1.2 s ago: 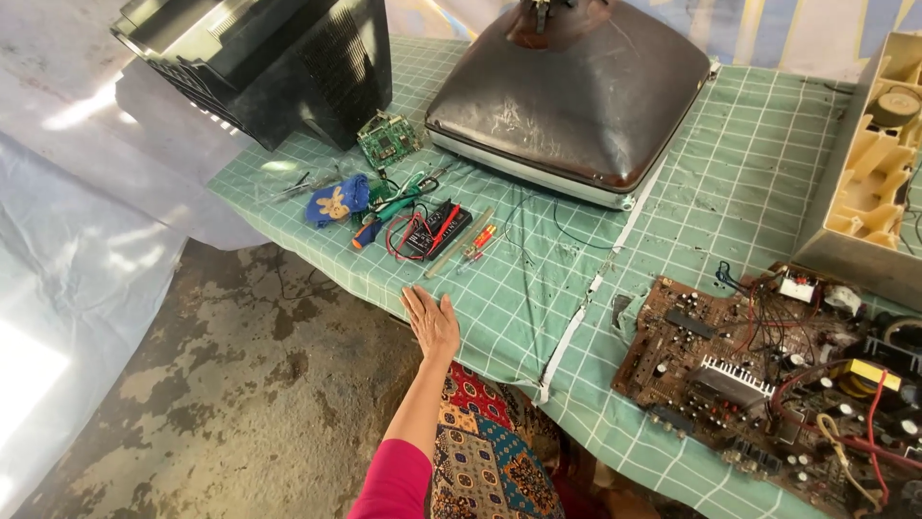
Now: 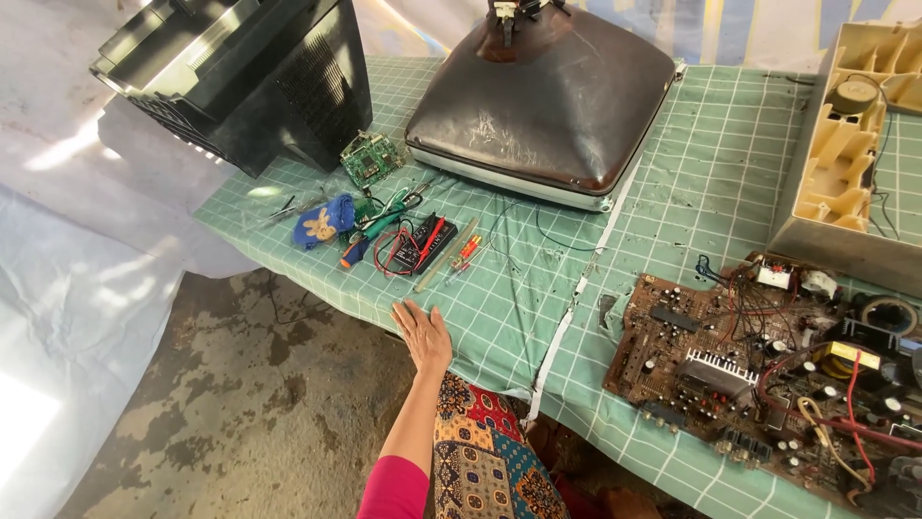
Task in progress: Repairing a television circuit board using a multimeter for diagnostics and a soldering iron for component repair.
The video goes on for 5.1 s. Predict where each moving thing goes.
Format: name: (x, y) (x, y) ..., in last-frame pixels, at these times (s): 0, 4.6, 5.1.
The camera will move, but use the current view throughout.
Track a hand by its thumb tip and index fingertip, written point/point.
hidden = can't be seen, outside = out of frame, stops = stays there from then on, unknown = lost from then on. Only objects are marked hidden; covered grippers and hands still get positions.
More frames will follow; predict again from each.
left hand: (434, 310)/(406, 301) (592, 366)/(576, 332) (624, 365)/(607, 334)
right hand: (609, 505)/(601, 501) outside (910, 518)/outside

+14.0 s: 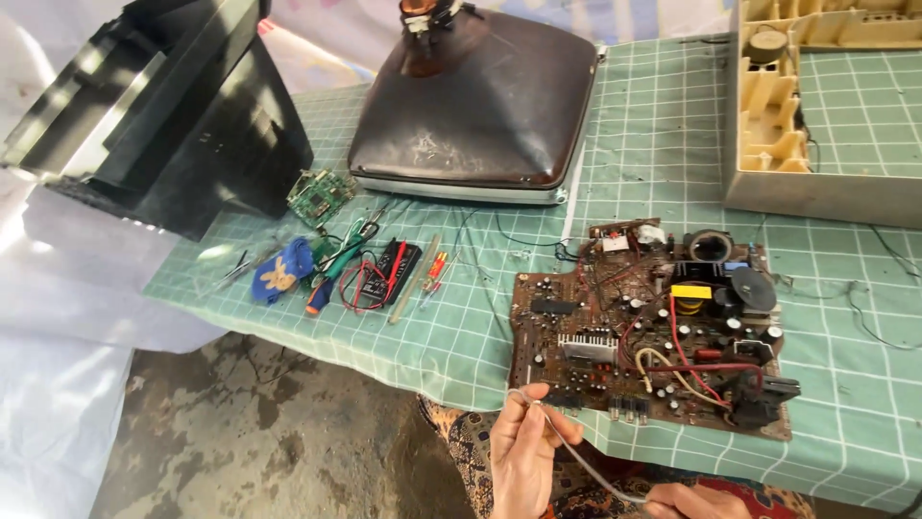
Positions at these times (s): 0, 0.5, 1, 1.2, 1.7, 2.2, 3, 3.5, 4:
gray cable: (579, 458) (559, 469) (599, 456) (616, 451) (652, 475) (652, 457) (712, 467) (715, 475) hidden
left hand: (533, 408)/(550, 390) (522, 389)/(548, 396) (564, 408)/(571, 397) (591, 447)/(605, 439) (655, 483)/(663, 491) (635, 453)/(642, 458) (665, 473)/(663, 480) unknown

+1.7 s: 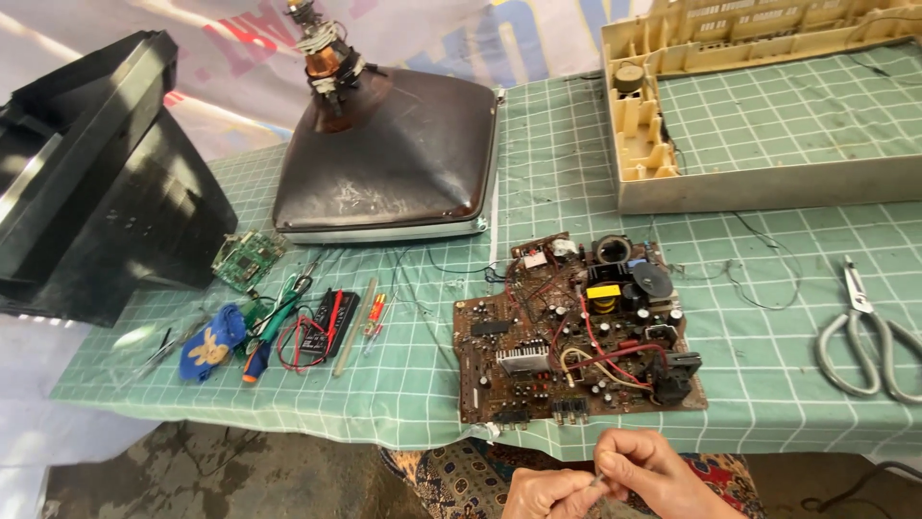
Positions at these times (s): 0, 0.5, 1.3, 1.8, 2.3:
gray cable: (598, 480) (597, 463) (649, 459) (654, 467) hidden
left hand: (599, 486)/(608, 493) (581, 462)/(589, 466) (610, 475)/(610, 483) unknown
right hand: (600, 458)/(613, 477) (610, 453)/(610, 465) (646, 474)/(631, 434) (637, 451)/(639, 446) (636, 458)/(628, 463)

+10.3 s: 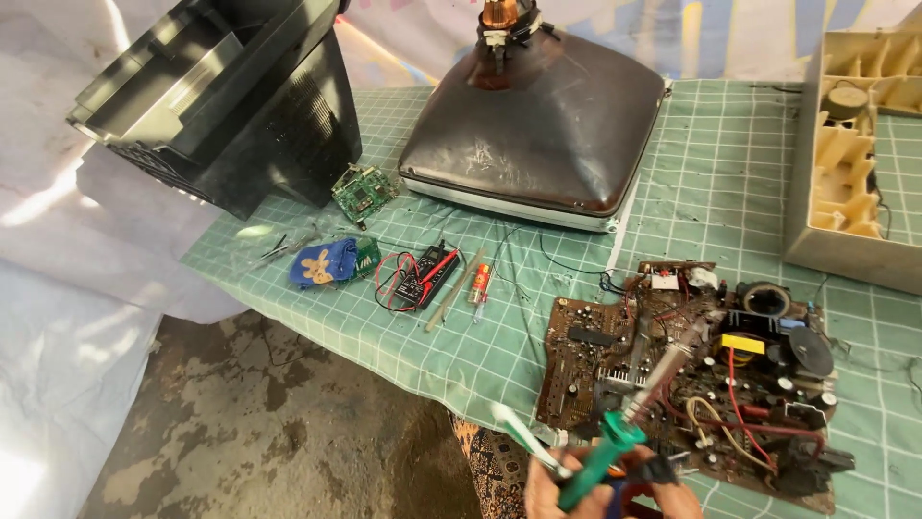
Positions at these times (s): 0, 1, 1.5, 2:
green-handled soldering iron: (619, 430) hidden hidden outside
green and white toothbrush: (533, 443) (476, 395) (457, 273) (457, 283)
blue and orange screwdriver: (619, 497) hidden hidden (573, 484)
left hand: (607, 490)/(584, 465) (499, 411)/(517, 408) (448, 295)/(443, 287) (555, 497)/(557, 494)

